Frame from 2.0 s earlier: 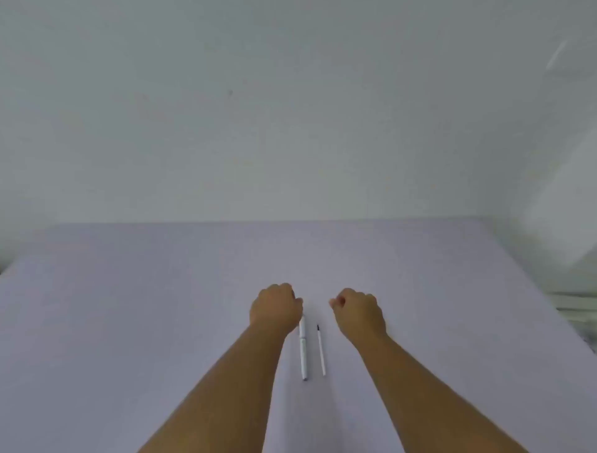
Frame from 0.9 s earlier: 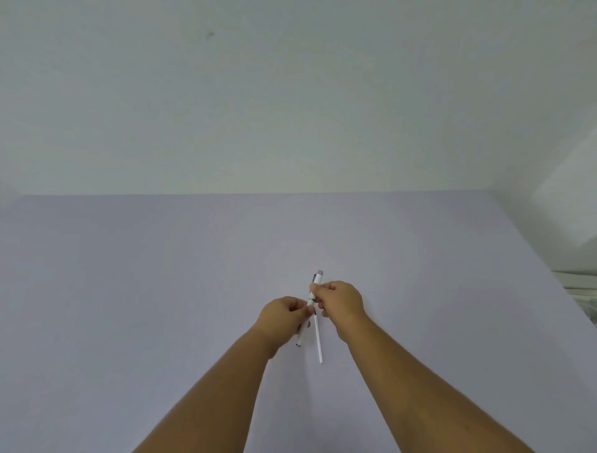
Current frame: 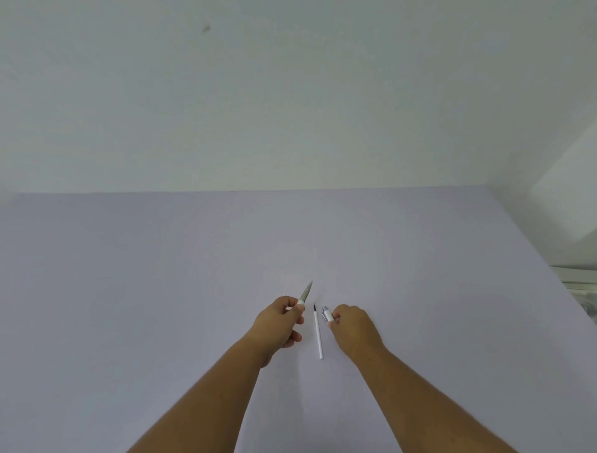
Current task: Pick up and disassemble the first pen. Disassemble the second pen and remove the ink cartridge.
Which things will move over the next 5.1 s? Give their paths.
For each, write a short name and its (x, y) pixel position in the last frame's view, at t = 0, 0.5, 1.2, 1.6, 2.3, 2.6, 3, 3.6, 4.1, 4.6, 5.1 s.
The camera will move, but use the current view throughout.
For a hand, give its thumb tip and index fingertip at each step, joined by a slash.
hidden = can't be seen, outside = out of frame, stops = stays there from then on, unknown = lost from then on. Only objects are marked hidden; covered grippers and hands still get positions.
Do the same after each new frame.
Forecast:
white pen barrel: (295, 314) (304, 305) (303, 308) (300, 308) (300, 306) (301, 306) (301, 305) (296, 307) (287, 313) (293, 320) (298, 319)
silver pen tip section: (306, 291) (321, 286) (315, 295) (315, 296) (317, 290) (317, 290) (314, 293) (328, 275) (345, 301) (343, 321) (343, 326)
left hand: (300, 301)/(303, 305) (307, 297)/(313, 310) (302, 299)/(311, 317) (299, 299)/(307, 317) (299, 297)/(308, 314) (299, 297)/(307, 313) (300, 298)/(308, 314) (302, 297)/(311, 304) (293, 305)/(306, 305) (299, 314)/(312, 314) (303, 313)/(316, 313)
right hand: (333, 316)/(335, 320) (307, 283)/(312, 298) (312, 286)/(315, 295) (312, 291)/(309, 293) (315, 293)/(309, 283) (315, 293)/(308, 282) (312, 284)/(309, 284) (327, 274)/(318, 271) (348, 300)/(340, 295) (351, 320)/(343, 316) (346, 313)/(338, 309)

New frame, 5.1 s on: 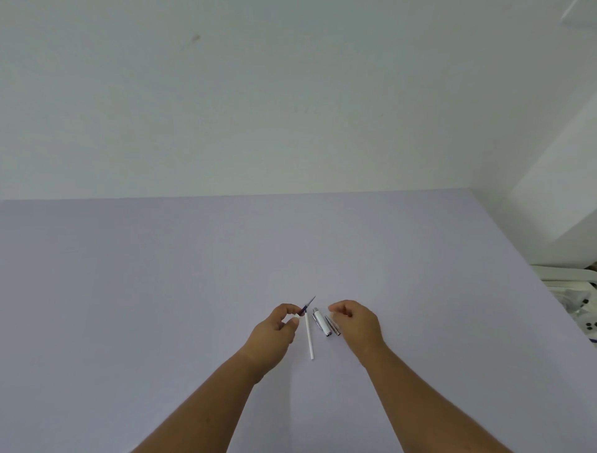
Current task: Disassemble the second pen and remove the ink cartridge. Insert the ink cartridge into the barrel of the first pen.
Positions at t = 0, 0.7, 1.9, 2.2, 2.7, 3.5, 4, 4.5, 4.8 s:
white pen barrel: (288, 319) (291, 321) (279, 319) (273, 324) (280, 325) (284, 322) (282, 326) (287, 324) (290, 325)
silver pen tip section: (333, 325) (333, 325) (333, 325) (333, 325) (333, 325) (333, 325) (326, 322) (322, 279) (310, 284)
white ink cartridge: (309, 334) (309, 334) (305, 316) (298, 316) (309, 297) (294, 303) (292, 308) (298, 308) (300, 308)
clear cartridge with dark ink: (305, 308) (351, 331) (340, 354) stops
left hand: (293, 314)/(306, 313) (297, 315)/(304, 317) (285, 315)/(288, 314) (278, 320)/(280, 318) (288, 319)/(292, 316) (291, 316)/(296, 308) (288, 320)/(292, 313) (292, 320)/(296, 312) (294, 320)/(298, 310)
right hand: (336, 313)/(328, 309) (350, 312)/(350, 323) (307, 328)/(306, 324) (305, 322)/(302, 319) (303, 302)/(301, 301) (338, 306)/(334, 309) (337, 323)/(337, 327) (323, 276)/(319, 274) (312, 282)/(312, 278)

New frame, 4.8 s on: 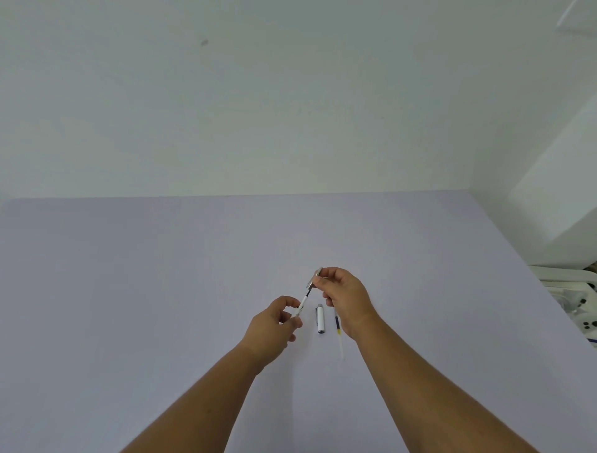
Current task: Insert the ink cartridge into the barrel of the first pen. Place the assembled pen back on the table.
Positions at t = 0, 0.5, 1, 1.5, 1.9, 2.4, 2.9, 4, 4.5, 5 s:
white pen barrel: (293, 319) (295, 313) (298, 310) (300, 308) (303, 307) (301, 304) (300, 300) (303, 301) (298, 301) (282, 319)
silver pen tip section: (313, 279) (307, 292) (311, 295) (312, 291) (316, 294) (315, 291) (314, 282) (313, 289) (307, 287) (285, 284)
left hand: (297, 314)/(301, 305) (300, 309)/(302, 301) (303, 311)/(299, 310) (301, 311)/(300, 309) (304, 309)/(302, 308) (302, 306)/(301, 305) (300, 303)/(299, 302) (302, 304)/(302, 302) (299, 303)/(296, 299) (287, 309)/(288, 301)
right hand: (315, 277)/(315, 274) (307, 289)/(303, 283) (298, 285)/(313, 299) (306, 286)/(305, 292) (306, 280)/(317, 296) (306, 280)/(314, 292) (304, 279)/(302, 285) (305, 270)/(308, 285) (306, 269)/(304, 283) (321, 305)/(324, 304)

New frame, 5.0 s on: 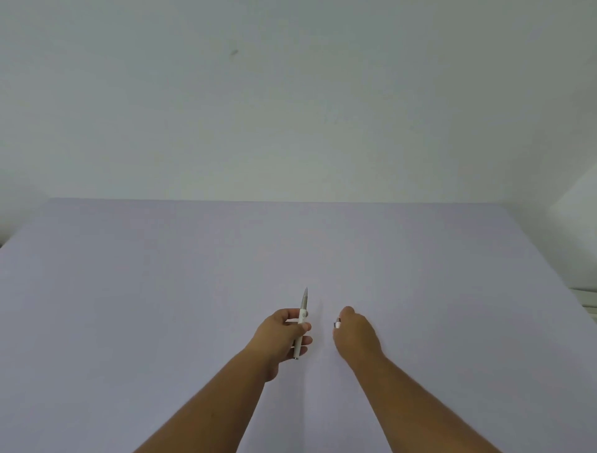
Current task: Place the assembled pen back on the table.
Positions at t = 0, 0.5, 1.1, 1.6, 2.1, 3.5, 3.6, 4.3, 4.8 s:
white pen barrel: (300, 334) (307, 341) (309, 348) (314, 350) (316, 348) (320, 362) stops
white pen cap with clip: (338, 324) (330, 279) (322, 305) (326, 308) (326, 306) (321, 323) stops
silver pen tip section: (305, 299) (319, 305) hidden hidden hidden hidden hidden hidden hidden
clear cartridge with dark ink: (363, 360) (363, 360) (363, 360) (363, 360) (363, 360) (344, 349) stops
left hand: (306, 324)/(308, 316) (312, 332)/(320, 325) (314, 336)/(321, 333) (319, 339)/(326, 336) (321, 338)/(327, 335) (322, 348)/(315, 340) stops
right hand: (341, 320)/(344, 319) (330, 274)/(324, 276) (318, 299)/(315, 306) (324, 301)/(320, 308) (333, 300)/(330, 300) (340, 344)/(342, 346) stops

